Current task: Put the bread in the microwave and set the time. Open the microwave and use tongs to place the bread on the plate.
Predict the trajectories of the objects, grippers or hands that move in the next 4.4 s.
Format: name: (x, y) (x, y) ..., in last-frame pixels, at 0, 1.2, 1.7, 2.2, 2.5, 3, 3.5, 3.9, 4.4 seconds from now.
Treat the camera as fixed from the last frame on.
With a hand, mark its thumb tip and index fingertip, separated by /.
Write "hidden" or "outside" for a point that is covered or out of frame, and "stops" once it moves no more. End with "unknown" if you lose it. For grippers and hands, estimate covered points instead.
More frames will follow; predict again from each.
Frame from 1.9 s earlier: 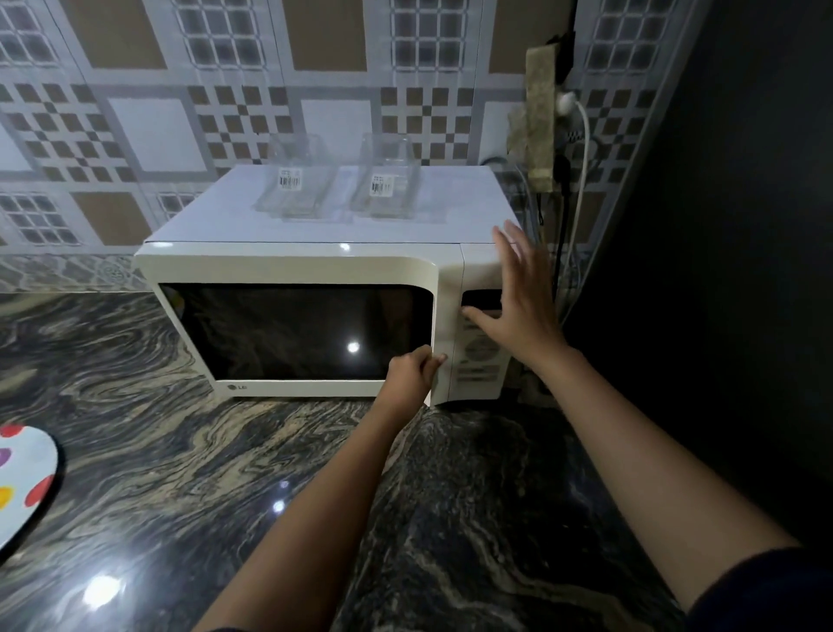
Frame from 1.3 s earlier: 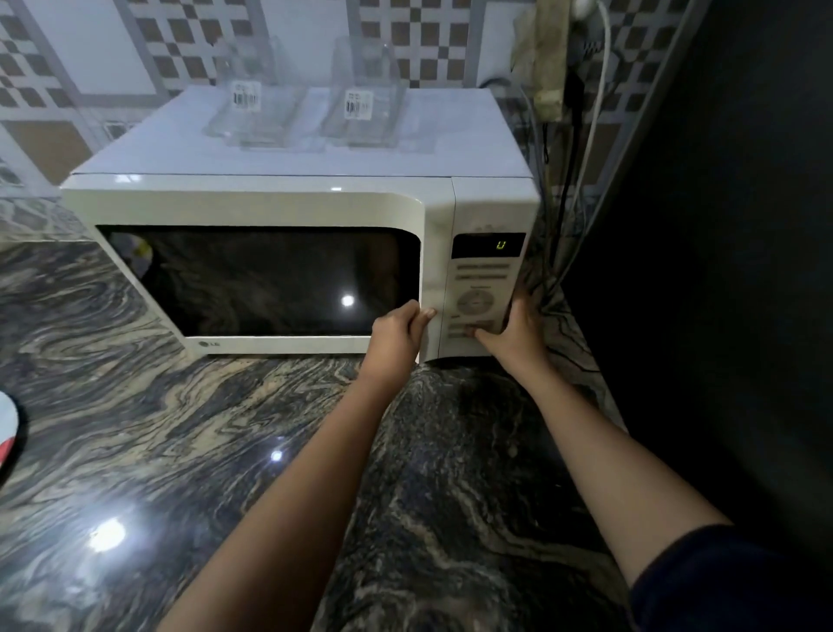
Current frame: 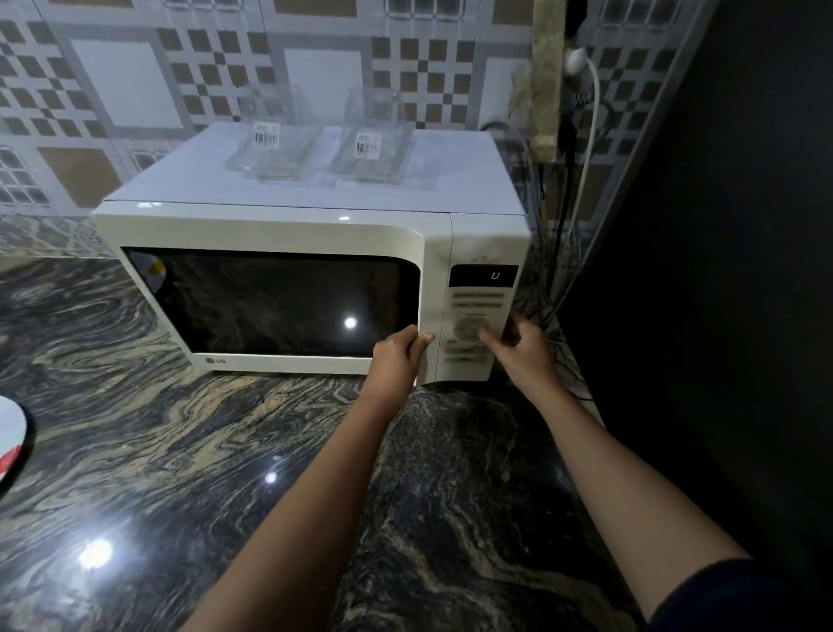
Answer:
left hand: (428, 334)/(415, 358) (392, 428)/(394, 393) (401, 446)/(386, 408) stops
right hand: (479, 333)/(488, 315) (475, 414)/(484, 389) (459, 447)/(473, 412) (459, 449)/(473, 412) (461, 451)/(473, 411) (462, 453)/(472, 411) (461, 456)/(472, 412) (459, 445)/(469, 413) (464, 358)/(498, 334)

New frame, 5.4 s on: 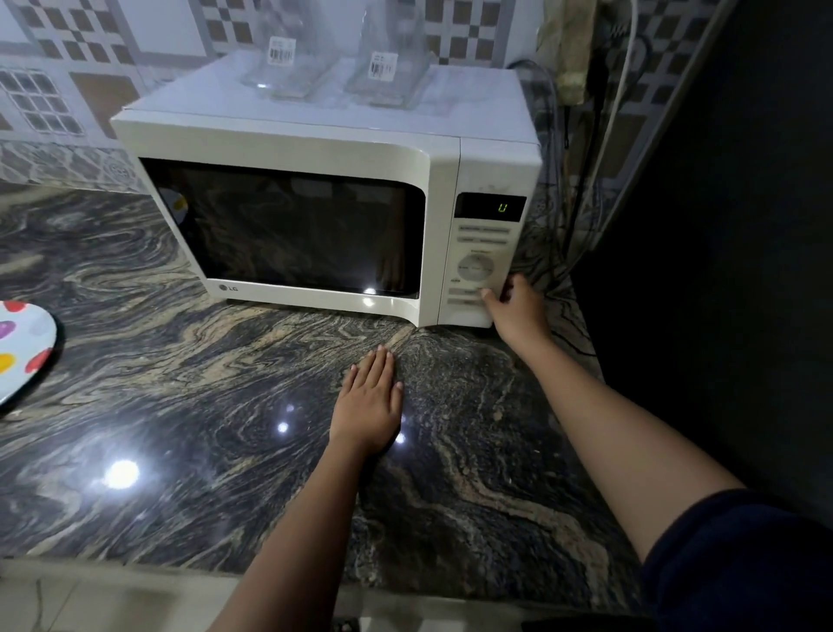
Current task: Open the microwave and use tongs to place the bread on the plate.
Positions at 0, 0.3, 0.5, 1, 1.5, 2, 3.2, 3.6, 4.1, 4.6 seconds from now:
white microwave door: (297, 225) (297, 225) (296, 227) (297, 223) (289, 242) (234, 284) outside outside (18, 338) (18, 338)
polka-dot plate: (23, 345) (23, 345) (23, 345) (23, 345) (23, 345) (23, 345) (23, 345) (23, 345) (23, 345) (55, 376)
left hand: (399, 380)/(390, 347) (405, 336)/(394, 330) (429, 249)/(428, 256) (436, 219)/(427, 247) (413, 266)/(402, 296) (349, 325)/(358, 354) outside outside outside outside
right hand: (484, 287)/(498, 287) (527, 200)/(528, 197) (505, 148)/(517, 115) (486, 164)/(481, 130) (497, 169)/(488, 128) (339, 239)/(338, 212) outside outside outside outside/(21, 356)

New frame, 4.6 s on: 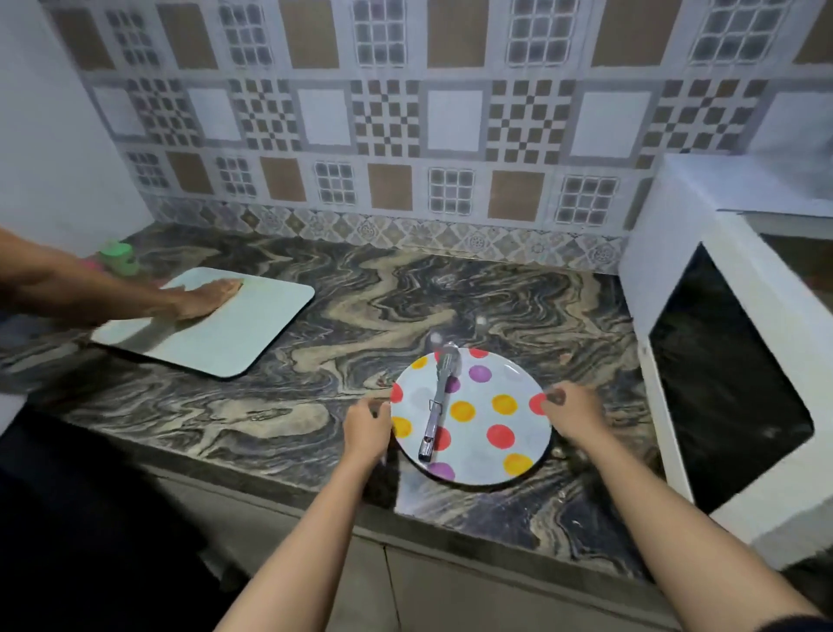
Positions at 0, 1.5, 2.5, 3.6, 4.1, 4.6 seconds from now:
polka-dot plate: (471, 416) (478, 452) outside outside outside outside
left hand: (385, 405)/(382, 409) (387, 420)/(393, 395) outside outside (822, 464)/(802, 441) (802, 462)/(779, 442)
right hand: (542, 403)/(550, 401) (562, 426)/(560, 407) outside outside outside outside

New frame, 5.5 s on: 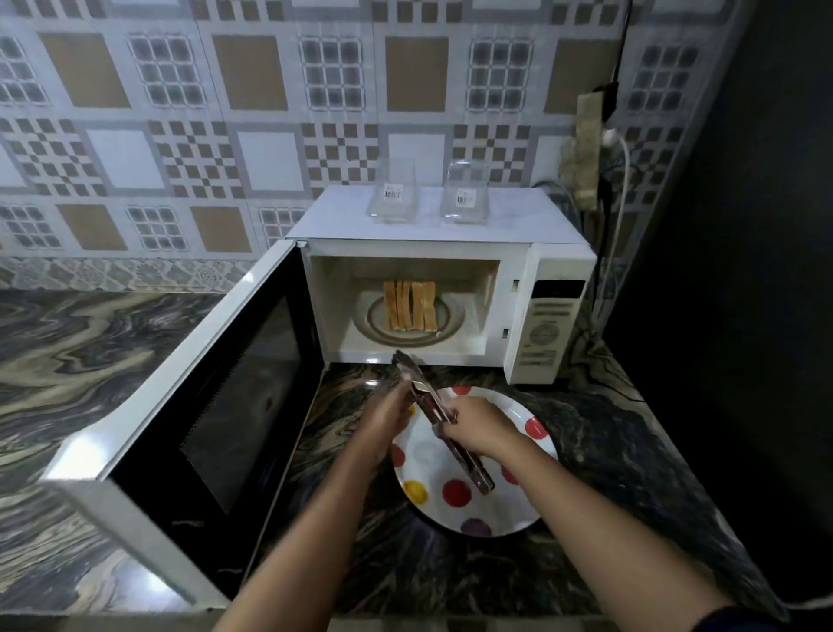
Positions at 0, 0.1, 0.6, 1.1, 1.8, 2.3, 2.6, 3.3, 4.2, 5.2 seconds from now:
metal tongs: (439, 416) (436, 403) (435, 377) (447, 366) (407, 347) (398, 339) (400, 323) (397, 309) (441, 392) (515, 462)
larger stack of bread slices: (398, 305) (398, 305) (398, 305) (398, 305) (398, 305) (398, 305) (398, 305) (398, 297) (443, 369) (511, 442)
left hand: (417, 377)/(420, 399) (424, 358)/(425, 381) (414, 345)/(416, 347) (429, 334)/(439, 342) (375, 408)/(366, 383) (375, 415)/(365, 401) (376, 413)/(366, 397) (376, 414)/(365, 396) (371, 425)/(364, 398) (370, 450)/(360, 422)
right hand: (433, 427)/(445, 432) (433, 416)/(445, 418) (475, 434)/(482, 428) (455, 375)/(449, 392) (395, 353)/(428, 351) (386, 348)/(419, 346) (384, 331)/(410, 334) (389, 318)/(407, 321) (435, 407)/(463, 406) (503, 487)/(550, 494)

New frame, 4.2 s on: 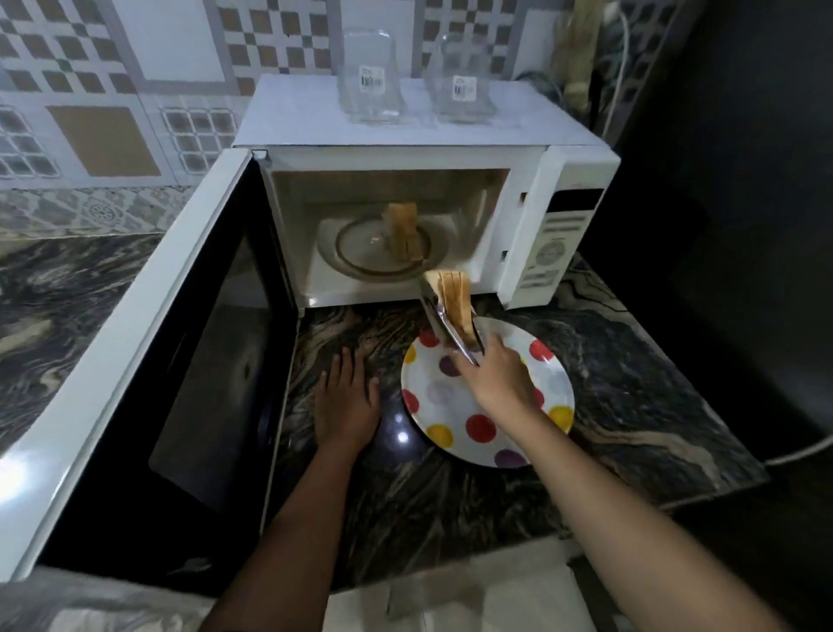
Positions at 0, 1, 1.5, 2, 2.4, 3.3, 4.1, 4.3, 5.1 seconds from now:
metal tongs: (456, 330) (542, 391) (542, 352) (465, 274) (418, 237) (409, 225) (414, 228) (413, 231) (470, 295)
larger stack of bread slices: (452, 304) (537, 373) stops
smaller stack of bread slices: (405, 231) (405, 231) (405, 231) (405, 231) (405, 231) (405, 222) (407, 225) (405, 229) (461, 277)
left hand: (373, 375)/(356, 346) (380, 403)/(360, 373) (381, 403)/(362, 374) (381, 393)/(359, 363) (374, 348)/(351, 327) (376, 347)/(351, 323) (376, 346)/(350, 322) (374, 350)/(350, 324) (379, 396)/(356, 366)
right hand: (454, 347)/(478, 342) (535, 419)/(578, 417) (531, 386)/(574, 376) (451, 298)/(495, 280) (410, 252)/(443, 245) (408, 241)/(434, 231) (412, 246)/(429, 239) (414, 251)/(431, 240) (468, 314)/(491, 304)

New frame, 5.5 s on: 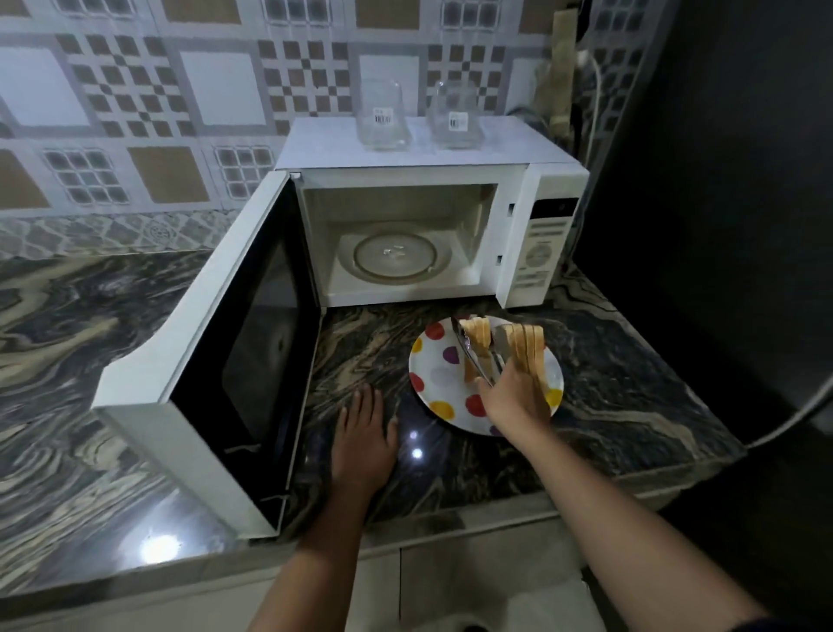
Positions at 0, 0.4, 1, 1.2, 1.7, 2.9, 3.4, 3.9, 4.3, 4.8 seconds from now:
metal tongs: (483, 356) (501, 362) (510, 355) (508, 338) (444, 331) (466, 300) (460, 351) (457, 371) (454, 377) (456, 379)
smaller stack of bread slices: (478, 345) (495, 350) (498, 359) stops
left hand: (393, 415)/(374, 385) (392, 425)/(375, 392) (395, 427)/(376, 392) (393, 423)/(374, 396) (413, 288)/(432, 312) (442, 265)/(448, 277) (390, 344)/(383, 347) (388, 405)/(379, 382) (387, 401)/(376, 376) (387, 402)/(376, 374)
right hand: (479, 374)/(504, 360) (500, 382)/(527, 369) (509, 382)/(541, 364) (508, 371)/(535, 355) (452, 360)/(453, 348) (479, 303)/(475, 326) (448, 334)/(442, 352) (453, 365)/(454, 357) (455, 360)/(452, 353) (454, 351)/(453, 344)

